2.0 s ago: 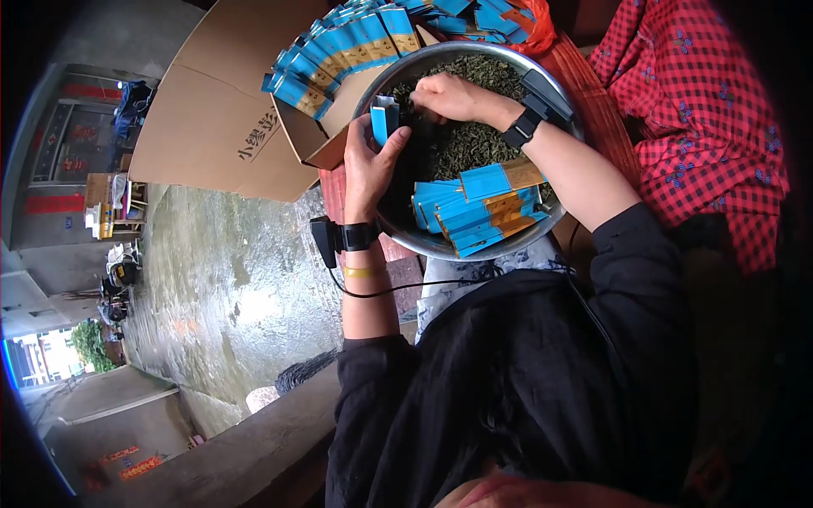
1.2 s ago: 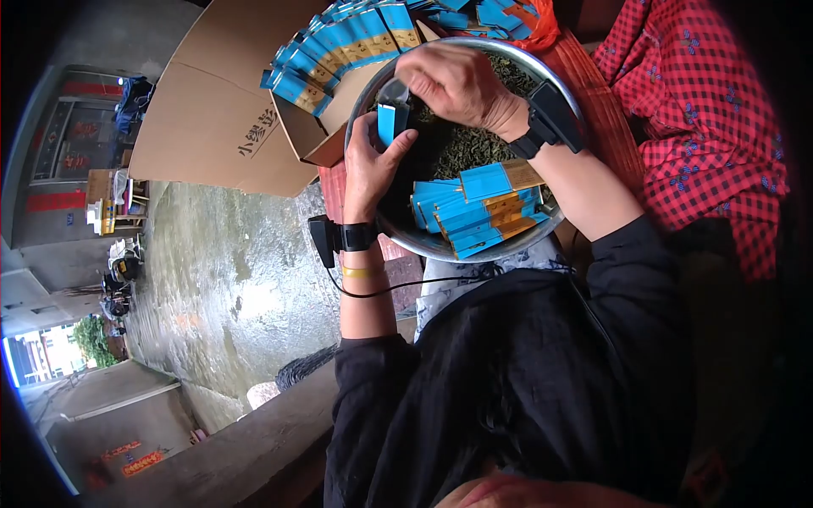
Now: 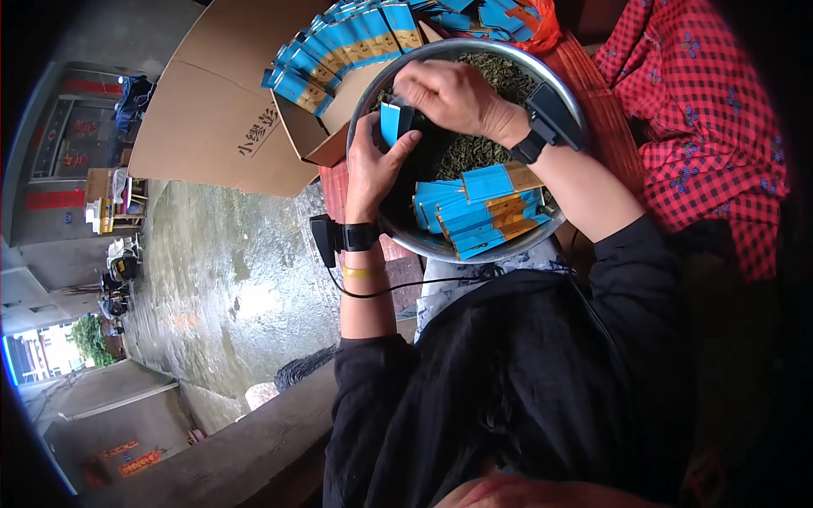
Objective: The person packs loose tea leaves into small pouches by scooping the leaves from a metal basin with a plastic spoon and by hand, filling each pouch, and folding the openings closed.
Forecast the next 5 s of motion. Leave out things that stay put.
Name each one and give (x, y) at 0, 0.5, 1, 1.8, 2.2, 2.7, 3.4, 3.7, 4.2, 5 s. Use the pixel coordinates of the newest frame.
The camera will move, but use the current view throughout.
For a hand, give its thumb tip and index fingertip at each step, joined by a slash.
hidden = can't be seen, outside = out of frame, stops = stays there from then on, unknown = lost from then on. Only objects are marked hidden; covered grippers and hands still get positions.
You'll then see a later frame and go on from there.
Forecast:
clear plastic spoon: (398, 99) (396, 102) (418, 71) (422, 98) (395, 101) (425, 100) stops
blue and gold tea pouch: (395, 123) (393, 126) (378, 123) (388, 124) (392, 126) (385, 124) (393, 117) (402, 115) (409, 113) (387, 125)
left hand: (417, 135)/(385, 118) (418, 135)/(383, 117) (406, 128)/(375, 117) (413, 133)/(385, 120) (414, 134)/(384, 118) (408, 127)/(384, 113) (411, 132)/(403, 128) (412, 132)/(404, 133) (397, 122)/(402, 138) (385, 125)/(385, 135)
right hand: (401, 86)/(406, 81) (402, 87)/(406, 80) (425, 57)/(428, 51) (423, 63)/(428, 71) (405, 87)/(408, 79) (427, 75)/(422, 64) (410, 117)/(403, 95) (410, 126)/(395, 96) (418, 116)/(431, 99) (401, 120)/(411, 107)

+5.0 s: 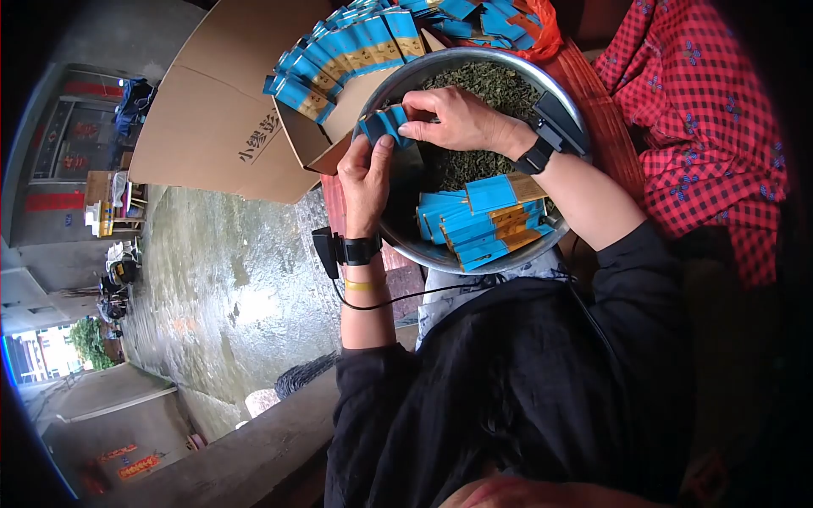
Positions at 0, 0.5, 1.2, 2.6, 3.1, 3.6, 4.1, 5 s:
blue and gold tea pouch: (391, 137) (397, 135) (386, 138) (337, 68) (302, 96) (303, 101) stops
blue and gold tea pouch: (506, 192) (506, 192) (506, 192) (506, 192) (506, 192) (506, 192) (506, 192) (375, 96)
left hand: (389, 137)/(389, 147) (382, 135)/(385, 141) (363, 129)/(366, 132) (323, 69)/(332, 70) (287, 98)/(285, 100) (292, 108)/(264, 110) (453, 187)/(450, 169) (383, 122)/(368, 107)
right hand: (406, 132)/(415, 119) (399, 122)/(401, 108) (404, 123)/(403, 112) (417, 120)/(399, 54) (419, 115)/(403, 70) (418, 112)/(402, 77) (423, 113)/(414, 112) (410, 104)/(409, 109)

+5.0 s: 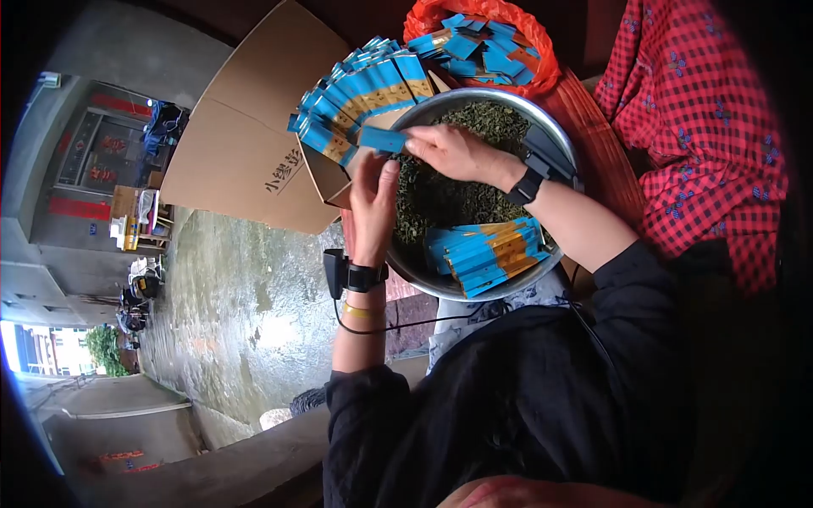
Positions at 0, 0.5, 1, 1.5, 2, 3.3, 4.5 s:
clear plastic spoon: hidden hidden hidden hidden hidden (437, 155) (419, 157)
blue and gold tea pouch: (385, 140) (397, 163) (372, 168) (404, 178) (407, 182) (409, 183) (399, 175)
left hand: (391, 164)/(380, 149) (404, 167)/(366, 147) (399, 171)/(358, 144) (425, 193)/(397, 166) (428, 195)/(399, 167) (428, 193)/(407, 176) (424, 187)/(393, 170)
right hand: (415, 147)/(416, 150) (421, 175)/(402, 162) (410, 149)/(400, 137) (404, 157)/(399, 169) (409, 161)/(399, 167) (435, 161)/(452, 150) (417, 147)/(424, 152)

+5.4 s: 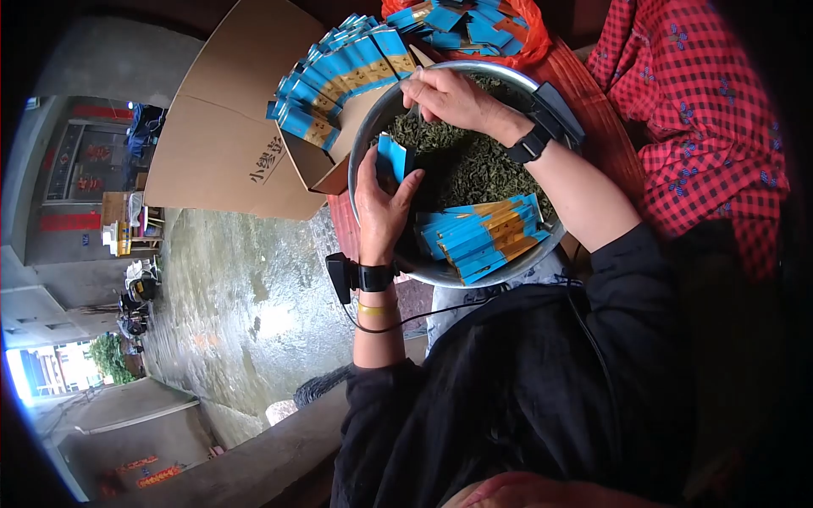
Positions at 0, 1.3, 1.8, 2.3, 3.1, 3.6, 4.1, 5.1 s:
clear plastic spoon: (419, 112) (422, 143) (417, 100) (396, 112) (427, 99) (403, 99) (426, 122) (391, 136)
left hand: (419, 174)/(376, 150) (410, 167)/(379, 149) (413, 169)/(379, 149) (411, 166)/(379, 147) (411, 160)/(379, 141) (410, 160)/(380, 143) (407, 159)/(377, 143) (414, 165)/(385, 146)
right hand: (403, 84)/(411, 102) (411, 127)/(421, 130) (411, 71)/(415, 84) (400, 96)/(404, 86) (417, 67)/(420, 80) (409, 79)/(415, 74) (415, 97)/(426, 108) (393, 115)/(399, 107)

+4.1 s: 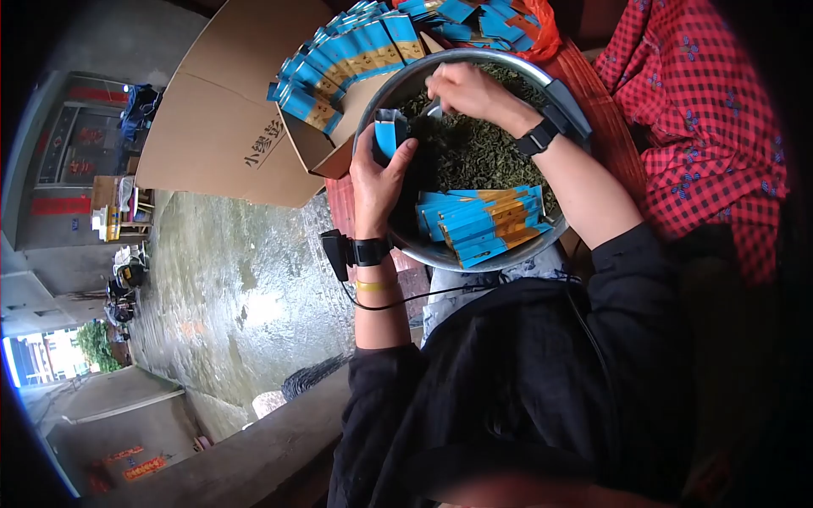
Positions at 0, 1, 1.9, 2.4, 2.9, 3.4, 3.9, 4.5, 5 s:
clear plastic spoon: (433, 108) (401, 118) (428, 125) (399, 102) (442, 85) stops
left hand: (414, 142)/(384, 125) (421, 150)/(392, 130) (403, 135)/(387, 136) (414, 144)/(381, 129) (418, 145)/(383, 128) (400, 141)/(397, 128) (373, 140)/(376, 141) (385, 142)/(382, 133) (380, 141)/(379, 128)
right hand: (426, 82)/(435, 94) (407, 95)/(412, 88) (424, 103)/(436, 105) (415, 79)/(418, 74) (417, 92)/(422, 81) (416, 124)/(409, 116) (404, 136)/(399, 118) (397, 144)/(401, 131) (402, 148)/(398, 135)

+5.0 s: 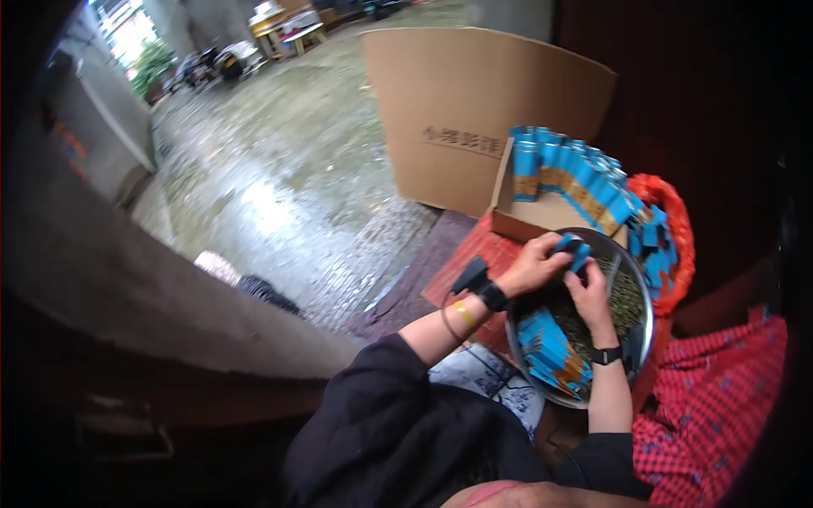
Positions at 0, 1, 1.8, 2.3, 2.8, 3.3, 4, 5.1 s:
blue and gold tea pouch: (572, 257) (577, 264) (593, 254) (591, 252) (553, 167) (561, 194) stops
blue and gold tea pouch: hidden hidden hidden (561, 332) (561, 332) (561, 332) (561, 332) (577, 266)
left hand: (568, 256)/(573, 249) (600, 438)/(654, 404) (627, 339)/(638, 334) (583, 239)/(575, 243) (547, 163)/(544, 165) (577, 193)/(578, 187) (562, 268)/(566, 261) (572, 281)/(570, 281)
right hand: (567, 272)/(571, 263) (585, 264)/(589, 273) (588, 262)/(590, 269) (579, 264)/(584, 269) (582, 271)/(583, 275) (561, 306)/(560, 307) (559, 312)/(557, 308) (598, 263)/(597, 249)

